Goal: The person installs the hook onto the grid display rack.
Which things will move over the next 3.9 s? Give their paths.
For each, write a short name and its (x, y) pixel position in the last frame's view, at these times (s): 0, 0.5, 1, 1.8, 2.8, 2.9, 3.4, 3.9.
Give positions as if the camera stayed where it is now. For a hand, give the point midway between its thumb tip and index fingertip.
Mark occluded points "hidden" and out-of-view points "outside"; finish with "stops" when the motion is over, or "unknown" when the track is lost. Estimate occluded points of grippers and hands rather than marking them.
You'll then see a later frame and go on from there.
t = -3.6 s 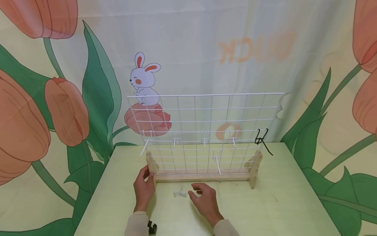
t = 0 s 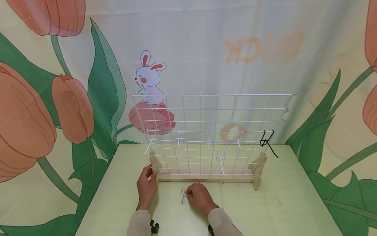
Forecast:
small white hook: (184, 195) (184, 197) (189, 195) (192, 177) (195, 155) (195, 155) (192, 156) (191, 162)
right hand: (187, 189) (187, 189) (190, 186) (192, 169) (195, 150) (195, 150) (192, 152) (191, 158)

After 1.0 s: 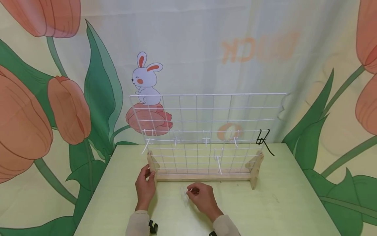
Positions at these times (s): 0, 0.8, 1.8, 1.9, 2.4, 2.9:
small white hook: (187, 195) (189, 176) (193, 154) (193, 154) (190, 156) (189, 162)
right hand: (188, 185) (190, 169) (192, 150) (192, 150) (190, 152) (189, 157)

